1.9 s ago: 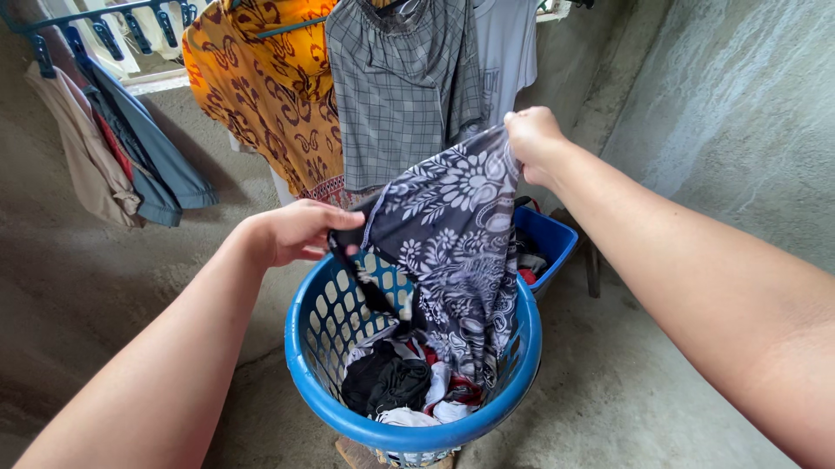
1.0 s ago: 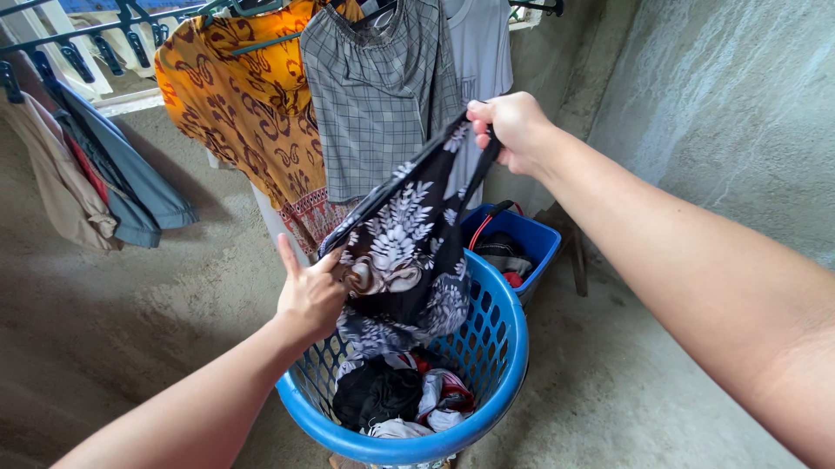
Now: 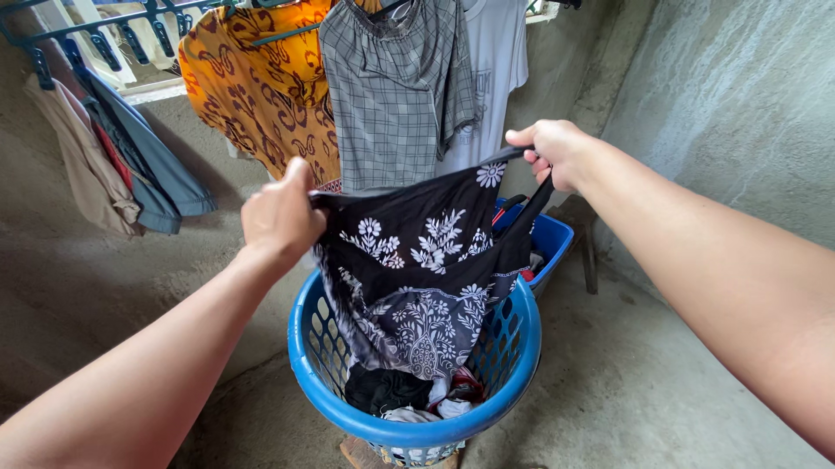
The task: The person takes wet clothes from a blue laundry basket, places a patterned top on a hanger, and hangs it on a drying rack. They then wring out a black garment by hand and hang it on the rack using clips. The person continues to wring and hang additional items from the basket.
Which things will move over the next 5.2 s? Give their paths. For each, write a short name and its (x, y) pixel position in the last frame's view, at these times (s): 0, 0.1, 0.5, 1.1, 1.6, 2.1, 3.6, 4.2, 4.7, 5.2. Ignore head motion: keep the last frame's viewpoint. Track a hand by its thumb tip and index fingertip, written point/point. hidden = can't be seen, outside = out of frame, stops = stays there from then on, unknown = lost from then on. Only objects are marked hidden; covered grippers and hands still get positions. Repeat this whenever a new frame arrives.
black and white patterned sleeveless top: (420, 271) (416, 264) (426, 236) (412, 267) (401, 301) stops
left hand: (314, 205)/(304, 185) (300, 200)/(294, 164) (329, 217)/(306, 216) (321, 190)/(317, 159) (290, 278)/(291, 266) (331, 223)/(308, 209) unknown
right hand: (508, 134)/(521, 145) (507, 113)/(519, 126) (525, 47)/(519, 55) (500, 144)/(499, 134) (491, 199)/(468, 190) (451, 174)/(450, 160) outside outside outside outside

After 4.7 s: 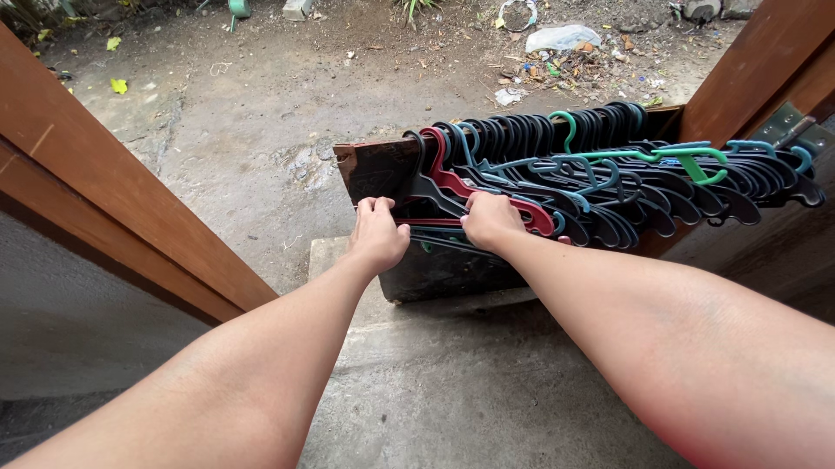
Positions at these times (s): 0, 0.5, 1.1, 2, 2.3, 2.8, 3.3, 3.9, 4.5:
black plastic hanger: (420, 191) (424, 189) (728, 279) outside outside outside outside outside hidden
left hand: (405, 228)/(388, 201) (418, 197)/(385, 166) (682, 253)/(663, 233) outside outside outside outside outside outside
right hand: (463, 221)/(469, 210) (486, 222)/(489, 223) (774, 345)/(765, 367) outside outside outside outside outside unknown

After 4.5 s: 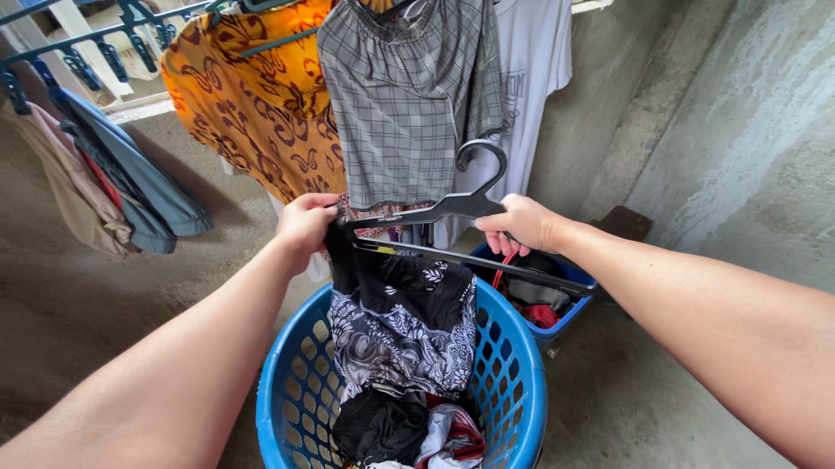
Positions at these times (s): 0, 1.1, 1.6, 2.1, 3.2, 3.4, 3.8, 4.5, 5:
black and white patterned sleeveless top: (402, 319) (404, 320) (404, 317) (406, 318) (404, 313) (405, 313) (407, 316) (401, 306) (400, 279)
black plastic hanger: (467, 211) (414, 162) (397, 179) (376, 187) (368, 209) (373, 203) (380, 196) (401, 149) (398, 101)
left hand: (334, 212)/(338, 201) (320, 191)/(322, 184) (298, 214)/(311, 198) (297, 227)/(300, 220) (284, 242)/(290, 233) (283, 240)/(293, 227) (281, 240)/(293, 224) (306, 187)/(312, 181) (293, 137)/(300, 127)
right hand: (478, 223)/(499, 247) (426, 172)/(444, 196) (525, 222)/(515, 229) (463, 257)/(475, 263) (500, 224)/(500, 223) (500, 221)/(501, 224) (518, 222)/(521, 234) (482, 180)/(470, 159) (504, 135)/(498, 135)

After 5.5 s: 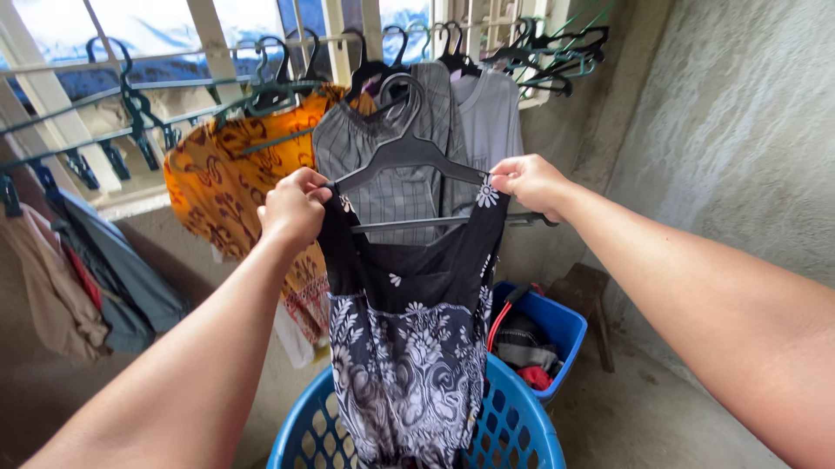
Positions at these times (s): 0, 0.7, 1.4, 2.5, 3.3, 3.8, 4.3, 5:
black and white patterned sleeveless top: (410, 326) (477, 250) (673, 264) (566, 191) (480, 178) (481, 184) (479, 191) (485, 182)
black plastic hanger: (407, 156) (594, 11) outside (593, 30) (477, 47) (459, 52) (473, 63) (477, 105)
left hand: (324, 196)/(323, 187) (491, 23)/(493, 23) (706, 58)/(727, 49) (545, 61)/(551, 51) (456, 76)/(451, 66) (436, 90)/(432, 86) (456, 117)/(446, 99) (476, 239)/(463, 224)
right hand: (493, 183)/(490, 180) (695, 83)/(686, 82) outside (667, 38)/(661, 38) (532, 33)/(531, 34) (511, 26)/(510, 23) (527, 59)/(523, 49) (526, 214)/(506, 192)

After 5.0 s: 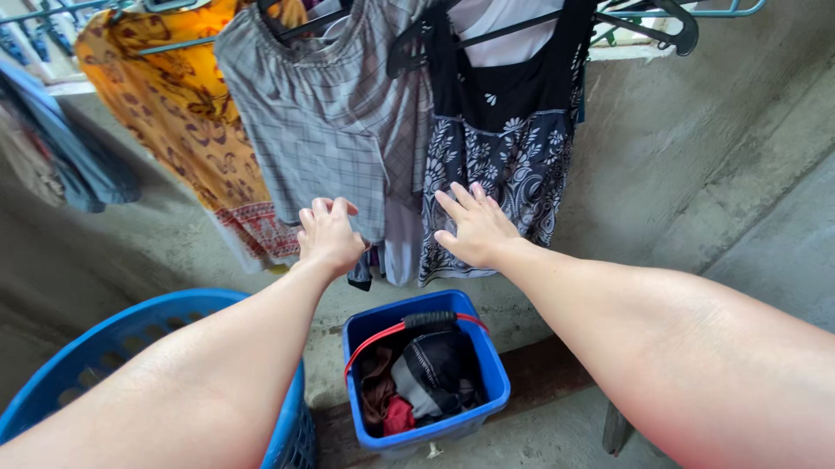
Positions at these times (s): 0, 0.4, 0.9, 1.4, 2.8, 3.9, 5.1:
small black garment: hidden hidden hidden (184, 453) (219, 388) (172, 366) (103, 345)
left hand: (355, 237)/(353, 210) (287, 304)/(280, 275) (207, 386)/(203, 356) (163, 392)/(175, 370) (223, 351)/(235, 330) (215, 323)/(225, 328) (154, 268)/(179, 276)
right hand: (440, 234)/(442, 189) (371, 309)/(374, 255) (302, 373)/(293, 317) (221, 411)/(225, 371) (254, 326)/(243, 355) (150, 325)/(171, 316) (147, 339)/(200, 283)

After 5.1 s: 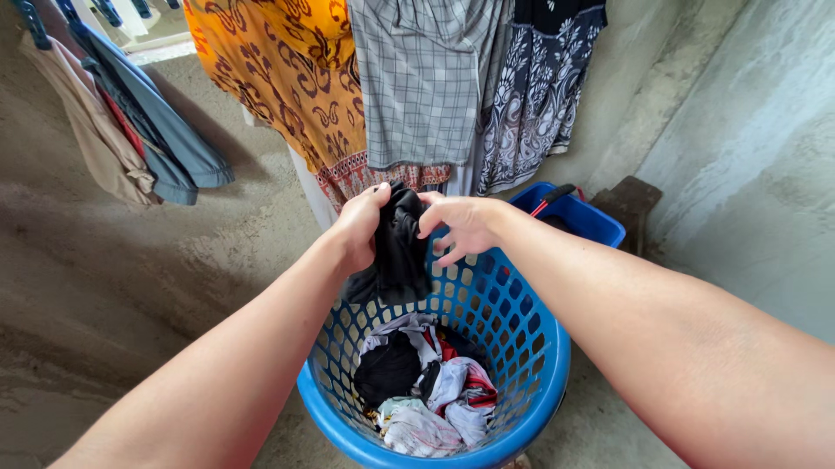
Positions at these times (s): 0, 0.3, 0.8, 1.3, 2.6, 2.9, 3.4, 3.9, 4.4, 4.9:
small black garment: (397, 245) (409, 218) (423, 247) (460, 225) (448, 226) (441, 179) (435, 232) (449, 179) (446, 174) (425, 178)
left hand: (385, 186)/(401, 191) (383, 158)/(399, 158) (384, 225)/(364, 226) (429, 179)/(428, 191) (449, 141)/(459, 163) (432, 78)/(444, 100) (397, 221)/(382, 223) (410, 112)/(386, 128) (390, 112)/(417, 128) (385, 143)/(420, 160)
right hand: (422, 234)/(411, 198) (434, 245)/(416, 203) (431, 159)/(424, 168) (448, 145)/(455, 163) (476, 230)/(450, 205) (459, 204)/(452, 199) (435, 140)/(418, 133) (471, 118)/(461, 150) (455, 116)/(423, 142) (420, 116)/(418, 124)

